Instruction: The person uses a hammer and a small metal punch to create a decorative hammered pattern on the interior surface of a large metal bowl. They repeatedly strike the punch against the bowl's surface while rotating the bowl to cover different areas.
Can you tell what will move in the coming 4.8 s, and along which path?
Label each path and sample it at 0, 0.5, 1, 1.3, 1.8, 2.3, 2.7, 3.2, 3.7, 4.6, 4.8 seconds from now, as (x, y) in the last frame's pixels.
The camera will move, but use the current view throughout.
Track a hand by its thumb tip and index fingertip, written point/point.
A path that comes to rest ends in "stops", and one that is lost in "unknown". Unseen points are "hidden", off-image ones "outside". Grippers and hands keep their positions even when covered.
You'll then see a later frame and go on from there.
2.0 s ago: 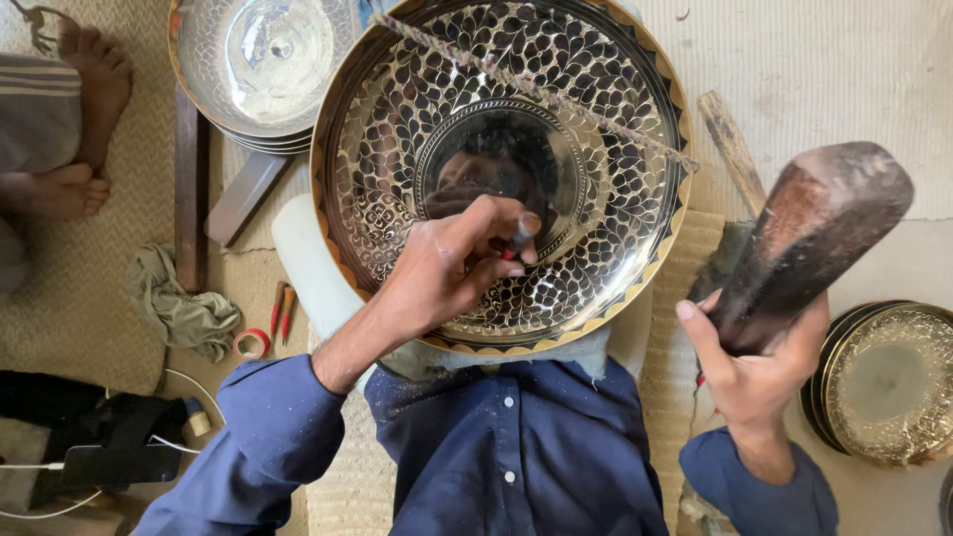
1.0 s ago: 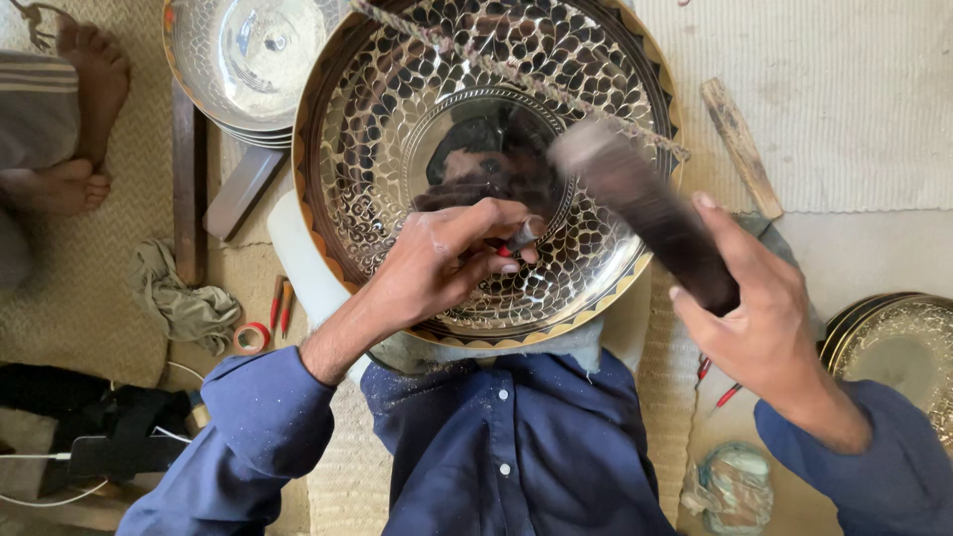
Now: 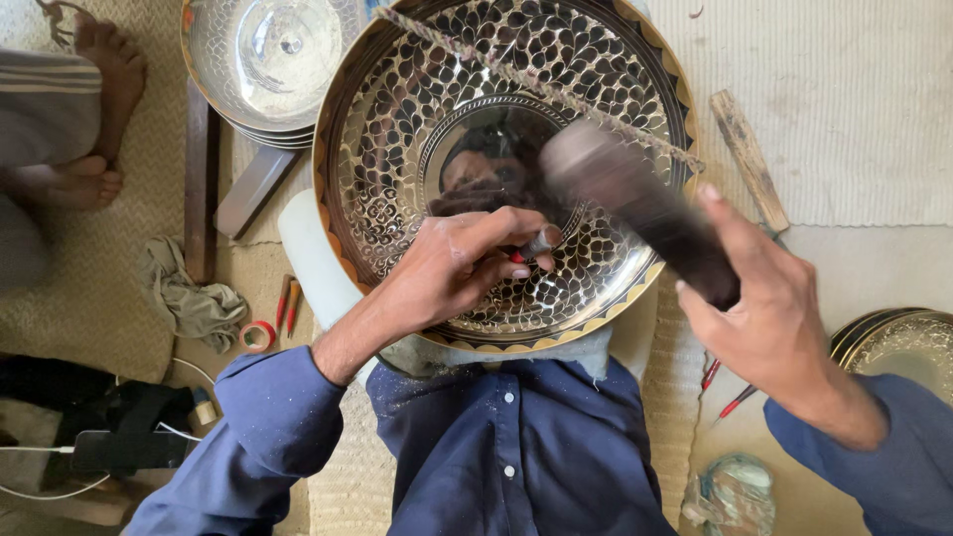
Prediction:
dark wooden mallet block: (649, 216) (647, 247) (636, 234) (680, 218) (633, 255) (657, 228) (644, 226) (626, 236) (664, 232) (642, 269) (642, 267)
small metal punch with red tape: (533, 247) (520, 255) (519, 246) (530, 250) (519, 254) (532, 250) (533, 251) (523, 253) (523, 251) (515, 264) (514, 265)
left hand: (516, 267)/(541, 228) (520, 266)/(546, 227) (518, 259)/(537, 218) (511, 266)/(539, 229) (519, 273)/(544, 231) (519, 269)/(544, 228) (522, 274)/(543, 233) (522, 272)/(541, 238) (508, 270)/(533, 235) (495, 270)/(535, 245) (494, 274)/(535, 247)
right hand: (696, 272)/(696, 191) (699, 271)/(690, 194) (694, 265)/(698, 189) (716, 260)/(768, 195) (686, 286)/(704, 221) (684, 284)/(695, 210) (686, 277)/(687, 203) (690, 266)/(708, 191) (702, 263)/(731, 207) (676, 293)/(687, 229) (684, 295)/(693, 231)

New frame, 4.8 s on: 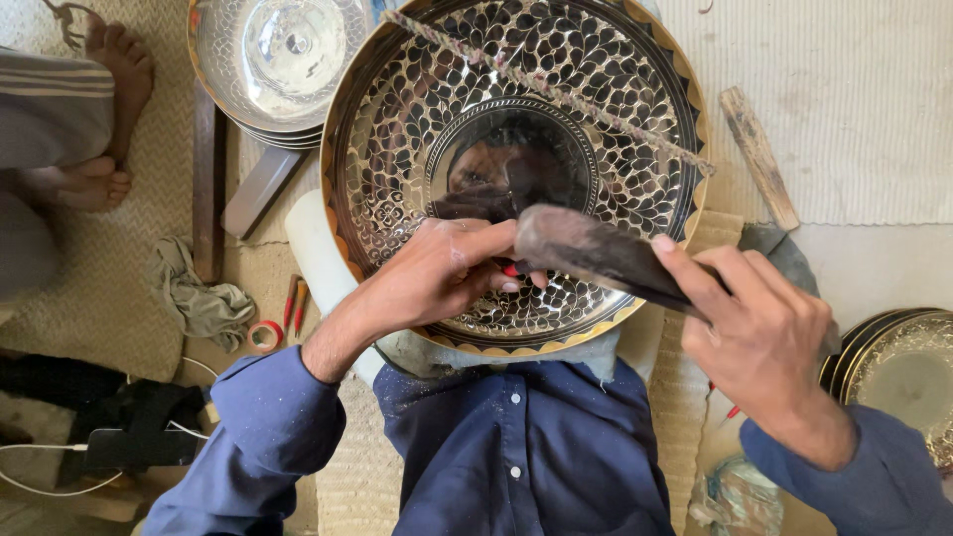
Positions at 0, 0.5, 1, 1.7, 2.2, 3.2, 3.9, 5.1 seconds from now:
dark wooden mallet block: (648, 270) (669, 248) (658, 270) (743, 315) (686, 271) (630, 255) (643, 273) (872, 216)
small metal punch with red tape: (518, 268) (532, 266) (518, 270) (480, 254) (497, 271) (502, 269) stops
left hand: (498, 277)/(539, 250) (515, 281)/(543, 248) (514, 284)/(537, 255) (493, 284)/(490, 235) (497, 295)/(504, 256) (500, 293)/(507, 262) (503, 294)/(522, 253) (503, 287)/(517, 258)
right hand: (691, 297)/(700, 233) (704, 300)/(700, 227) (713, 302)/(694, 236) (647, 316)/(709, 291) (688, 315)/(776, 265) (693, 306)/(668, 226) (694, 293)/(654, 235) (723, 277)/(778, 241)

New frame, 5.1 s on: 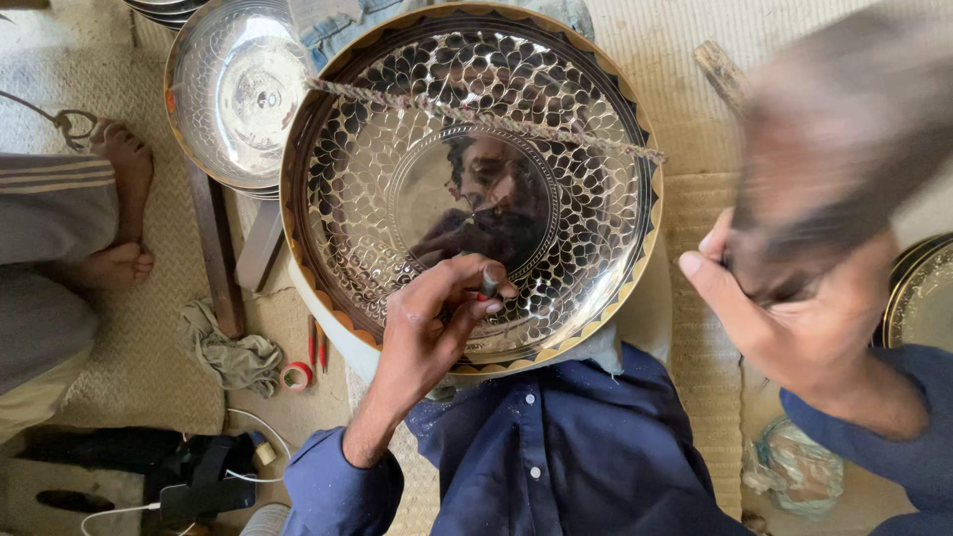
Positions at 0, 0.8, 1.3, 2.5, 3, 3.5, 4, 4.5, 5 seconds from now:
dark wooden mallet block: (826, 171) (592, 243) (619, 253) (622, 255) (715, 279) (702, 295) (701, 273) (645, 293) (702, 271)
small metal punch with red tape: (488, 283) (485, 281) (483, 280) (480, 283) (511, 289) (532, 311) (532, 301) (529, 302) (538, 304)
left hand: (491, 301)/(496, 272) (489, 296)/(489, 268) (485, 293)/(493, 263) (474, 294)/(486, 258) (501, 322)/(521, 262) (513, 332)/(554, 291) (517, 327)/(547, 279) (513, 326)/(543, 277) (521, 326)/(553, 280)
right hand: (697, 255)/(731, 216) (673, 266)/(619, 213) (677, 256)/(616, 216) (688, 273)/(632, 218) (641, 321)/(690, 278) (686, 346)/(703, 317) (676, 337)/(718, 256) (684, 331)/(682, 262) (680, 345)/(708, 254)

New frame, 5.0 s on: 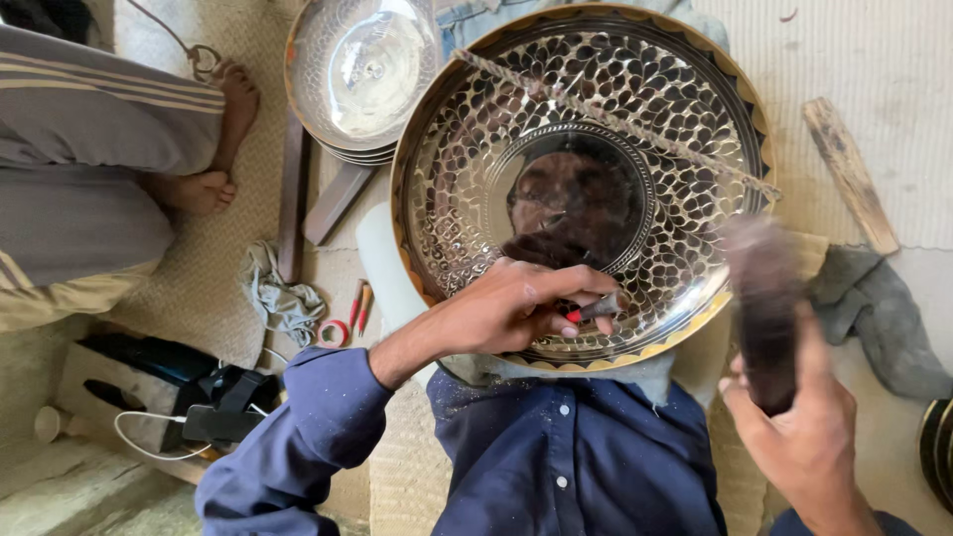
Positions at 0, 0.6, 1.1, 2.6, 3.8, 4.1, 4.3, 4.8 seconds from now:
dark wooden mallet block: (765, 317) (718, 322) (883, 247) (702, 246) (912, 187) (830, 207) (914, 238) (773, 378)
small metal punch with red tape: (593, 308) (560, 284) (559, 284) (555, 279) (544, 277) (550, 281) (574, 291) (601, 327)
left hand: (569, 327)/(615, 288) (551, 307)/(579, 260) (547, 312)/(566, 264) (542, 300)/(563, 257) (546, 298)/(544, 260) (554, 304)/(554, 261) (564, 321)/(585, 273) (571, 345)/(627, 314)
right hand: (722, 387)/(778, 301) (714, 376)/(754, 304) (747, 336)/(840, 254) (753, 323)/(721, 237) (781, 275)/(916, 173) (769, 290)/(871, 183) (794, 363)/(926, 257) (698, 396)/(761, 379)

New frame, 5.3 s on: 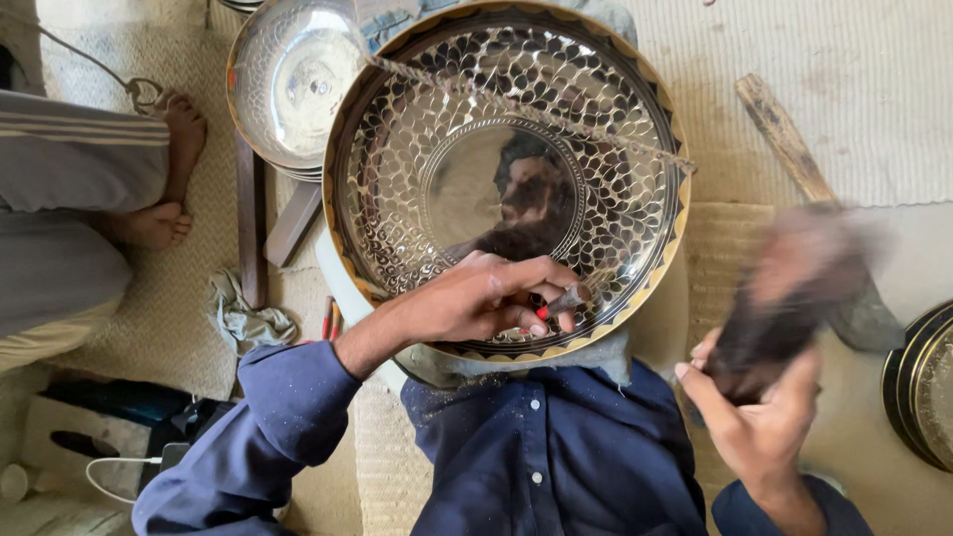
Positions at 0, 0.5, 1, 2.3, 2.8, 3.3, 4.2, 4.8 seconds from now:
dark wooden mallet block: (779, 310) (714, 277) (648, 296) (704, 257) (685, 235) (644, 267) (637, 274) (677, 232)
small metal punch with red tape: (561, 302) (560, 303) (558, 305) (551, 279) (551, 282) (549, 286) (545, 289) (541, 264)
left hand: (542, 329)/(581, 292) (547, 329)/(578, 288) (543, 328)/(577, 289) (538, 305)/(564, 266) (533, 300)/(561, 263) (535, 301)/(562, 262) (539, 304)/(559, 261) (540, 293)/(546, 251)
right hand: (682, 360)/(739, 314) (684, 348)/(711, 279) (689, 342)/(712, 268) (682, 321)/(719, 250) (693, 313)/(687, 237) (694, 309)/(696, 230) (695, 300)/(673, 237) (683, 293)/(710, 213)

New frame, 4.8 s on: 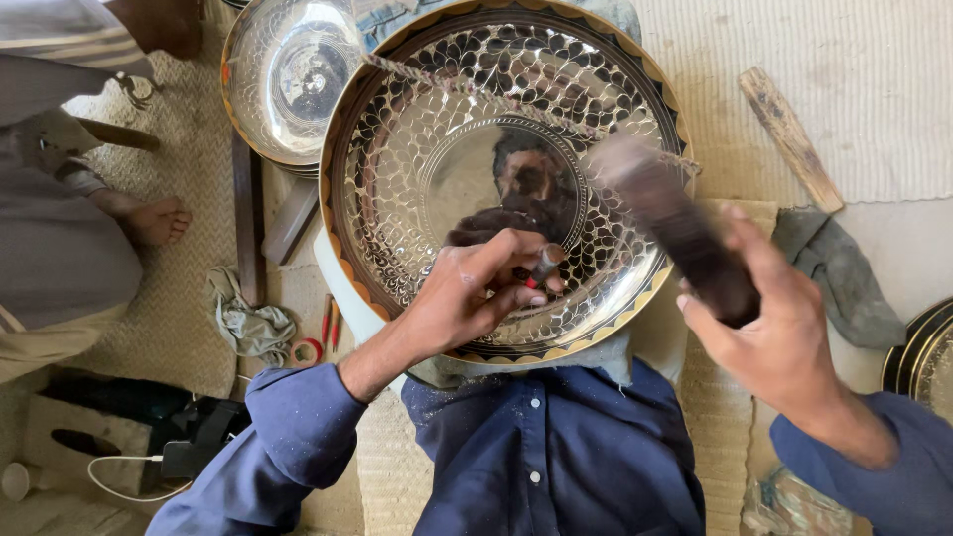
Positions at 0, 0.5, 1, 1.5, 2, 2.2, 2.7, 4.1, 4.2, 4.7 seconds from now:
dark wooden mallet block: (682, 235) (693, 213) (654, 265) (693, 229) (642, 266) (767, 267) (772, 263) (628, 202) (654, 249) (624, 209)
small metal punch with red tape: (543, 266) (544, 271) (537, 280) (545, 276) (531, 282) (464, 215) (505, 237) (515, 263) (511, 276) (516, 262)
left hand: (542, 296)/(549, 254) (540, 294)/(547, 255) (541, 297)/(551, 256) (532, 294)/(551, 253) (526, 289)/(549, 261) (483, 246)/(476, 209) (510, 269)/(510, 216) (516, 283)/(512, 259) (514, 280)/(511, 261) (518, 280)/(520, 258)
right hand: (688, 297)/(716, 216) (700, 286)/(707, 209) (701, 284)/(695, 208) (691, 293)/(714, 201) (706, 300)/(698, 229) (680, 305)/(750, 245) (670, 318)/(698, 310) (706, 251)/(652, 197) (701, 256)/(653, 200) (710, 253)/(647, 195)

